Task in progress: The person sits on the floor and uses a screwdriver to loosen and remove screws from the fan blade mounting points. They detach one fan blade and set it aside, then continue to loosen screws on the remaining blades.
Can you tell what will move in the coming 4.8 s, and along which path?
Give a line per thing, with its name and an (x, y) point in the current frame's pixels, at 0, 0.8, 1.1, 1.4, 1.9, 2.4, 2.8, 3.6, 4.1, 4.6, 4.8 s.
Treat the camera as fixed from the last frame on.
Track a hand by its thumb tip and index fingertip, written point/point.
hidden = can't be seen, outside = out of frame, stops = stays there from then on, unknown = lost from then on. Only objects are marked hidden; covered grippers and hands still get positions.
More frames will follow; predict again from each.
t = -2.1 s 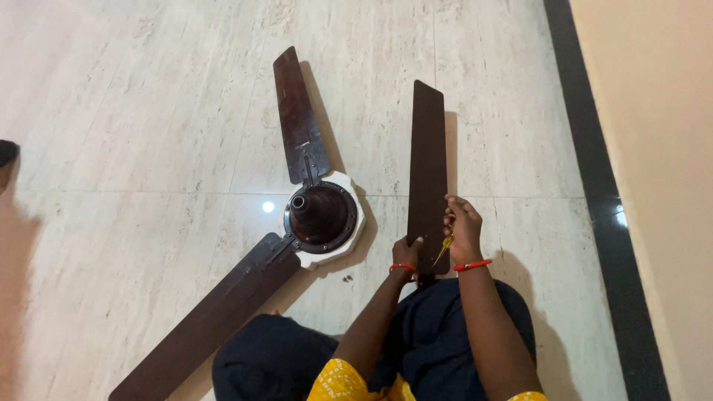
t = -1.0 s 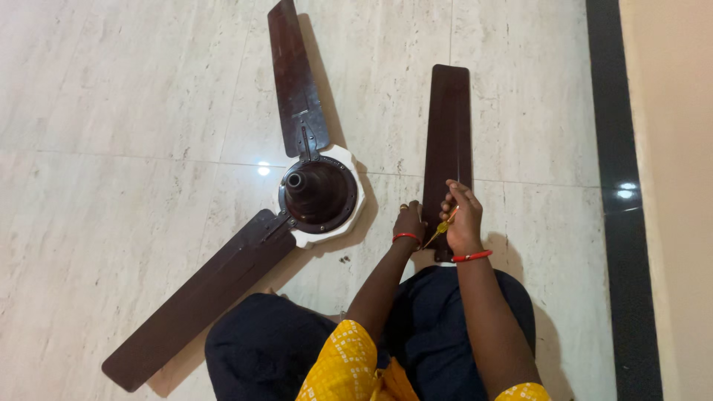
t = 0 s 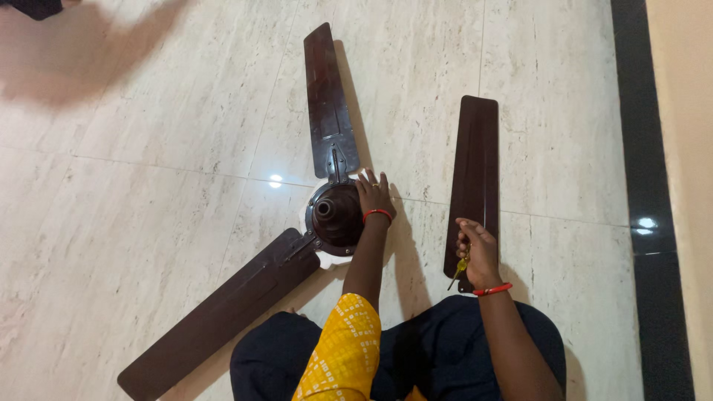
brown ceiling fan with two blades: (340, 216) (339, 225) (336, 227) (332, 231) (333, 231) (332, 234) (330, 242) (327, 246) (327, 242) (329, 240) (334, 236)
yellow screwdriver: (461, 265) (465, 263) (463, 261) (460, 261) (460, 259) (458, 258) (466, 255) (459, 255) (460, 248) (464, 239) (463, 243)
left hand: (386, 198)/(380, 172) (385, 228)/(395, 205) (396, 237)/(398, 208) (390, 206)/(379, 177) (387, 187)/(356, 164) (393, 204)/(369, 177) (400, 234)/(387, 200) (411, 207)/(381, 189) (419, 223)/(393, 201) (353, 238)/(327, 227) (295, 248)/(282, 261)

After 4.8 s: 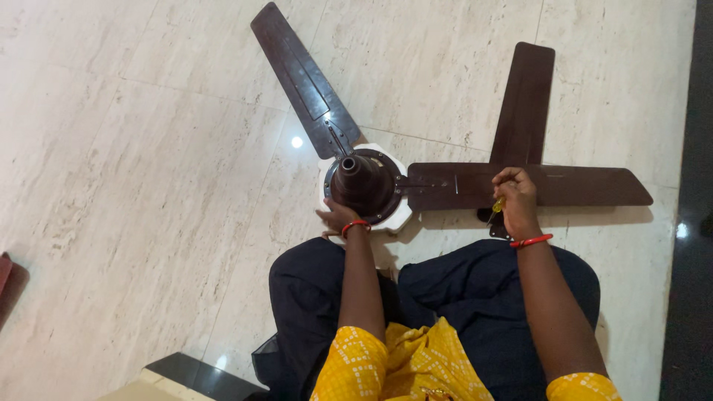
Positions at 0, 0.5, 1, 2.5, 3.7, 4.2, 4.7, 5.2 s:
brown ceiling fan with two blades: (364, 186) (369, 174) (370, 177) (374, 174) (367, 173) stops
yellow screwdriver: (498, 205) (486, 207) (482, 209) (427, 182) (423, 183) (424, 183) (419, 181) (417, 176)
left hand: (325, 193)/(311, 205) (330, 191)/(323, 195) (350, 176)/(316, 179) (387, 168)/(368, 143) (418, 186)/(424, 172) (419, 183)/(425, 171) (421, 181)/(416, 171) (407, 178)/(411, 157)
right hand: (498, 186)/(501, 173) (488, 188)/(486, 176) (490, 174)/(492, 169) (428, 185)/(431, 175) (419, 188)/(427, 178) (427, 188)/(429, 178) (417, 181)/(422, 170) (427, 178)/(436, 162)

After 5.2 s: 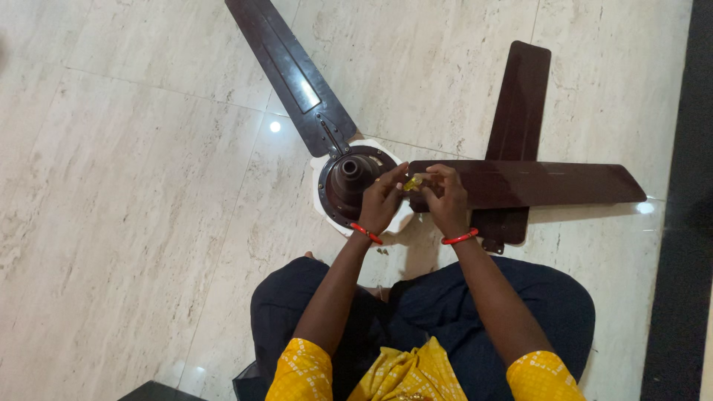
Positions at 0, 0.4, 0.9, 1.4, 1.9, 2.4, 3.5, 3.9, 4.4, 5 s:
left hand: (400, 186)/(405, 164) (403, 194)/(410, 167) (411, 193)/(407, 161) (401, 192)/(404, 157) (407, 192)/(408, 156) (408, 190)/(407, 174) (408, 194)/(407, 180) (410, 191)/(409, 179) (408, 192)/(402, 186) (407, 192)/(395, 186)
right hand: (422, 186)/(430, 170) (416, 190)/(422, 180) (407, 192)/(412, 179) (411, 190)/(403, 177) (407, 189)/(410, 178) (410, 189)/(404, 173) (404, 193)/(409, 184) (409, 192)/(411, 182) stops

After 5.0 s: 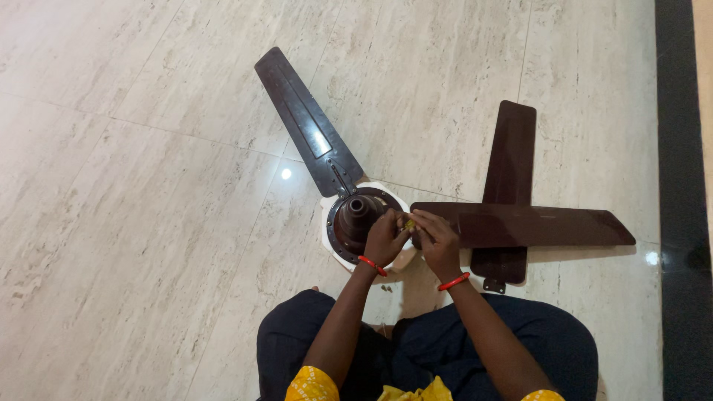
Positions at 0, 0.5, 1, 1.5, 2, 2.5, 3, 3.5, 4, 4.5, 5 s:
left hand: (411, 229)/(400, 224) (409, 228)/(412, 211) (409, 225)/(406, 219) (410, 230)/(409, 220) (413, 233)/(411, 215) (412, 234)/(406, 222) (409, 227)/(404, 211) (401, 226)/(410, 202) (411, 230)/(408, 204) (413, 231)/(408, 218) (413, 232)/(413, 206)

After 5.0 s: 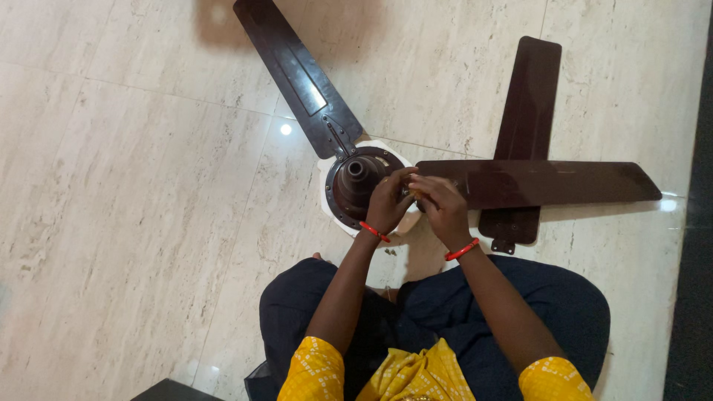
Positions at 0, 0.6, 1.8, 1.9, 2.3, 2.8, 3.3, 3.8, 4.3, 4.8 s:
yellow screwdriver: (416, 192) (478, 180) (469, 207) (466, 208) (459, 200) (435, 177) (427, 175) stops
left hand: (417, 196)/(416, 168) (403, 194)/(405, 192) (407, 228)/(409, 227) (403, 229)/(406, 226) (403, 226)/(411, 219) (390, 194)/(392, 186) (412, 224)/(411, 226) (401, 191)/(396, 191) (386, 174)/(381, 174) (387, 174)/(382, 172)
right hand: (420, 195)/(415, 183) (489, 179)/(490, 174) (473, 198)/(469, 193) (467, 197)/(463, 193) (461, 196)/(466, 183) (447, 175)/(444, 169) (438, 175)/(436, 168) (434, 177)/(434, 171) (433, 173)/(430, 169) (431, 173)/(428, 163)

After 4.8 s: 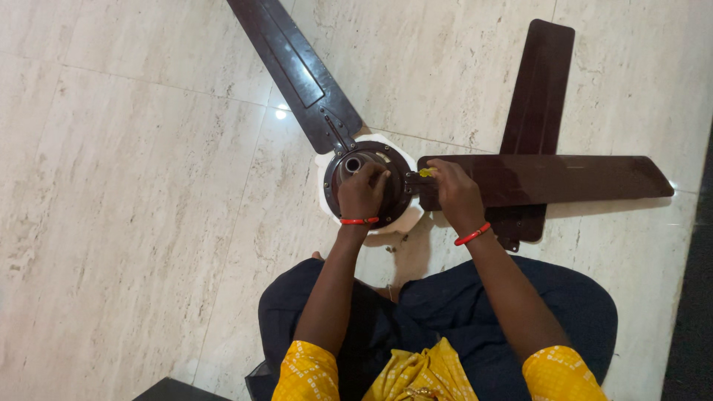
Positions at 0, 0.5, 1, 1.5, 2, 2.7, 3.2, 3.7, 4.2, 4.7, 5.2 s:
yellow screwdriver: (427, 173) (427, 172) (426, 176) (428, 178) (417, 179) (411, 176) (405, 178) (411, 180) (412, 172) (422, 175) (418, 178)
left hand: (388, 172)/(383, 170) (412, 184)/(418, 164) (422, 185)/(429, 158) (420, 184)/(431, 166) (414, 181)/(416, 166) (420, 186)/(416, 140) (415, 176)/(408, 144) (420, 181)/(420, 143) (412, 182)/(424, 146) (428, 180)/(428, 155) (422, 188)/(427, 153)
right hand: (434, 172)/(432, 161) (432, 175)/(437, 164) (432, 178)/(433, 167) (432, 180)/(432, 169) (418, 186)/(418, 174) (420, 184)/(413, 175) (411, 189)/(416, 174) (411, 188)/(415, 175) (433, 179)/(419, 167) (426, 176)/(431, 165) (429, 184)/(422, 168)

